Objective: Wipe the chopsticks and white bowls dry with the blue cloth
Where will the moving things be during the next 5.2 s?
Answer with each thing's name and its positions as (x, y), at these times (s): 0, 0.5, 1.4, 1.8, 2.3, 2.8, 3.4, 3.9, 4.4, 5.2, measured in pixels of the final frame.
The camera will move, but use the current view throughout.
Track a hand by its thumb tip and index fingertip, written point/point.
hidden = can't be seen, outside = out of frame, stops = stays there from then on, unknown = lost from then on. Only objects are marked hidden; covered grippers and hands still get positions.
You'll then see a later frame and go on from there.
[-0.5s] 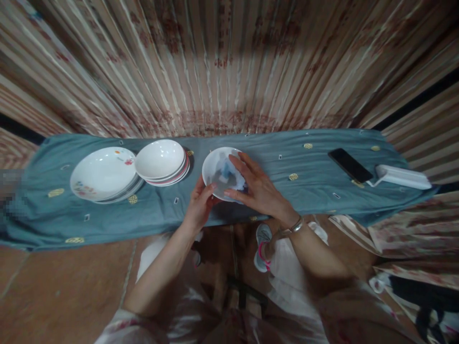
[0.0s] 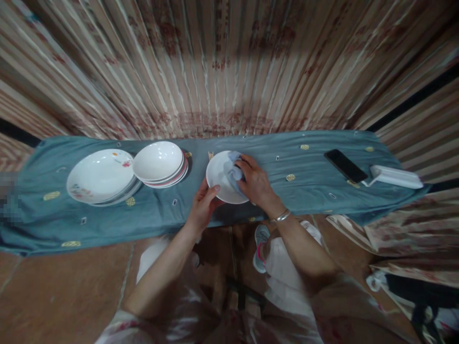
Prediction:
white bowl: (228, 177) (234, 176) (237, 179) (230, 176) (232, 169) (244, 168) (238, 162) (235, 163) (233, 163) (230, 165)
blue cloth: (233, 171) (228, 190) (226, 184) (235, 197) (266, 182) (253, 186) (253, 186) (253, 186) (253, 186) (242, 199)
left hand: (221, 186)/(218, 173) (217, 185)/(221, 180) (221, 187)/(221, 177) (216, 186)/(216, 178) (220, 177)/(219, 168) (231, 172)/(233, 168) (233, 175)/(225, 162) (231, 177)/(224, 163) (225, 176)/(219, 163) (216, 177)/(207, 166)
right hand: (238, 176)/(232, 164) (228, 189)/(217, 189) (227, 185)/(217, 180) (227, 194)/(236, 200) (258, 168)/(259, 171) (262, 174)/(259, 178) (252, 170)/(251, 175) (249, 172)/(247, 176) (245, 171)/(243, 175) (237, 182)/(240, 191)

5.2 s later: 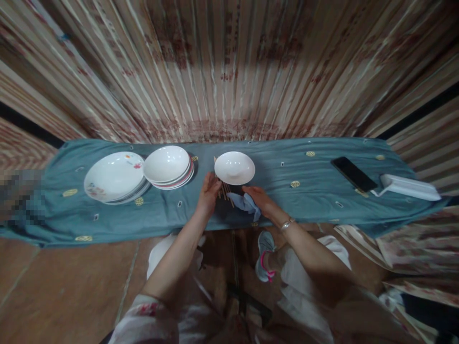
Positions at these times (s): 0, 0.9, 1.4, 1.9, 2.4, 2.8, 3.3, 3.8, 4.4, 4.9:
white bowl: (166, 163) (166, 163) (166, 163) (166, 163) (166, 167) (168, 167) (178, 170) (196, 183) (216, 187) (226, 190)
blue cloth: (245, 203) (228, 210) (184, 194) (173, 197) (171, 196) (169, 197) (181, 203) (214, 228) (204, 195) (215, 198)
left hand: (221, 181)/(212, 170) (197, 191)/(195, 184) (178, 189)/(182, 188) (169, 189)/(177, 189) (165, 185)/(176, 190) (162, 185)/(176, 188) (165, 189)/(177, 186) (181, 199)/(189, 194) (204, 200)/(210, 195) (212, 201)/(216, 197)
right hand: (241, 186)/(243, 195) (226, 196)/(225, 195) (192, 182)/(188, 178) (176, 184)/(177, 184) (172, 181)/(176, 183) (176, 186)/(178, 185) (187, 194)/(186, 189) (219, 194)/(217, 187) (214, 197)/(209, 188) (221, 208)/(210, 202)

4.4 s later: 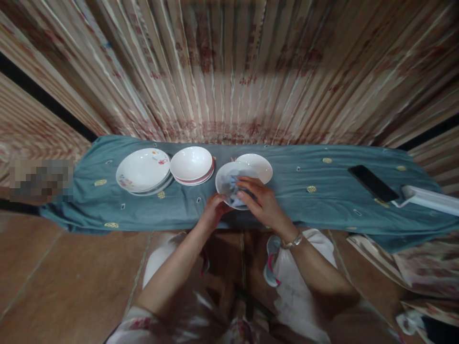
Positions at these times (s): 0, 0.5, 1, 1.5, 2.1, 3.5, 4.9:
white bowl: (237, 184) (246, 188) (242, 187) (247, 191) (249, 190) (254, 199) (249, 193)
blue cloth: (235, 188) (239, 194) (241, 195) (250, 174) (238, 196) (239, 184) (244, 175)
left hand: (227, 196)/(231, 192) (234, 197)/(236, 194) (231, 196)/(232, 192) (238, 200)/(236, 185) (236, 199)/(236, 190) (241, 203)/(241, 189) (238, 199)/(237, 185)
right hand: (239, 192)/(233, 184) (241, 205)/(231, 198) (243, 207)/(234, 205) (253, 185)/(246, 177) (245, 205)/(236, 206) (248, 187)/(240, 172) (243, 195)/(236, 182)

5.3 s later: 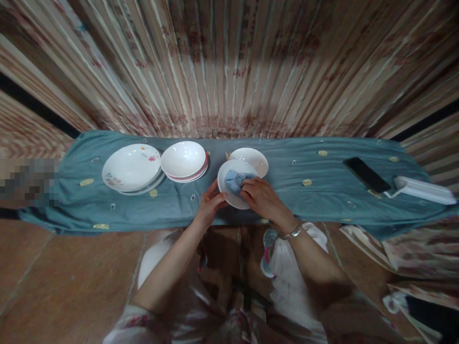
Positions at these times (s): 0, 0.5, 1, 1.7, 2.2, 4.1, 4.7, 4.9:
white bowl: (239, 184) (237, 180) (248, 189) (236, 180) (230, 175) (243, 211) (234, 179) (230, 173)
blue cloth: (237, 181) (231, 193) (225, 176) (246, 177) (232, 198) (246, 185) (250, 178) (250, 182)
left hand: (229, 193)/(225, 178) (227, 190)/(223, 176) (233, 195)/(232, 181) (228, 192)/(220, 174) (222, 189)/(216, 172) (223, 191)/(232, 195) (218, 187)/(221, 177) (219, 186)/(218, 171)
right hand: (240, 193)/(241, 197) (232, 200)/(223, 195) (235, 193)/(223, 177) (248, 186)/(247, 180) (232, 204)/(224, 196) (261, 186)/(245, 181) (257, 184)/(253, 168) (249, 185)/(250, 172)

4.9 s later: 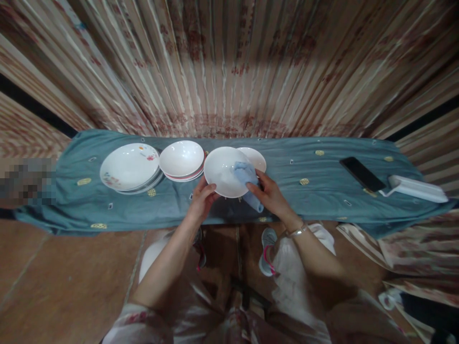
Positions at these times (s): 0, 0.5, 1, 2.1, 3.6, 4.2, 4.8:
white bowl: (228, 172) (237, 186) (234, 174) (232, 175) (247, 187) (248, 190) (237, 189)
blue cloth: (248, 182) (256, 178) (251, 185) (251, 185) (267, 182) (268, 189) (264, 186)
left hand: (217, 185)/(216, 170) (220, 191)/(223, 179) (238, 195)/(231, 177) (233, 194)/(227, 178) (238, 197)/(235, 179) (256, 223)/(250, 188) (244, 211)/(254, 208)
right hand: (247, 184)/(248, 171) (252, 178)/(254, 188) (249, 176)/(247, 187) (250, 176)/(248, 186) (264, 177)/(267, 188) (264, 180)/(266, 191) (262, 175)/(259, 192)

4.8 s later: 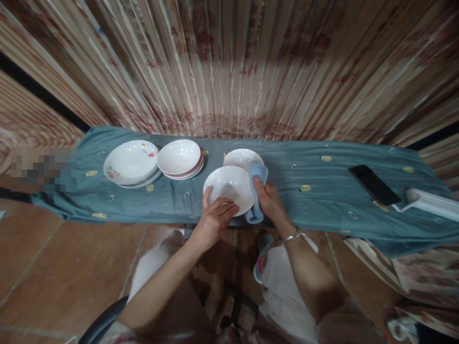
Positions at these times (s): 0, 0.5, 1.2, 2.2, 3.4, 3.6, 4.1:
white bowl: (229, 191) (224, 179) (224, 192) (228, 186) (232, 182) (230, 181) (239, 183)
blue cloth: (257, 190) (258, 174) (219, 177) (229, 176) (244, 192) (241, 194) (256, 168)
left hand: (234, 214)/(244, 211) (223, 197)/(227, 193) (224, 197)/(225, 194) (229, 196)/(232, 193) (217, 190)/(223, 196) (215, 189)/(219, 197) (233, 208)/(239, 194)
right hand: (255, 178)/(253, 195) (257, 178)/(250, 169) (229, 208)/(230, 166) (238, 186)/(239, 157) (252, 171)/(235, 169) (249, 172)/(228, 178) (257, 169)/(239, 170)

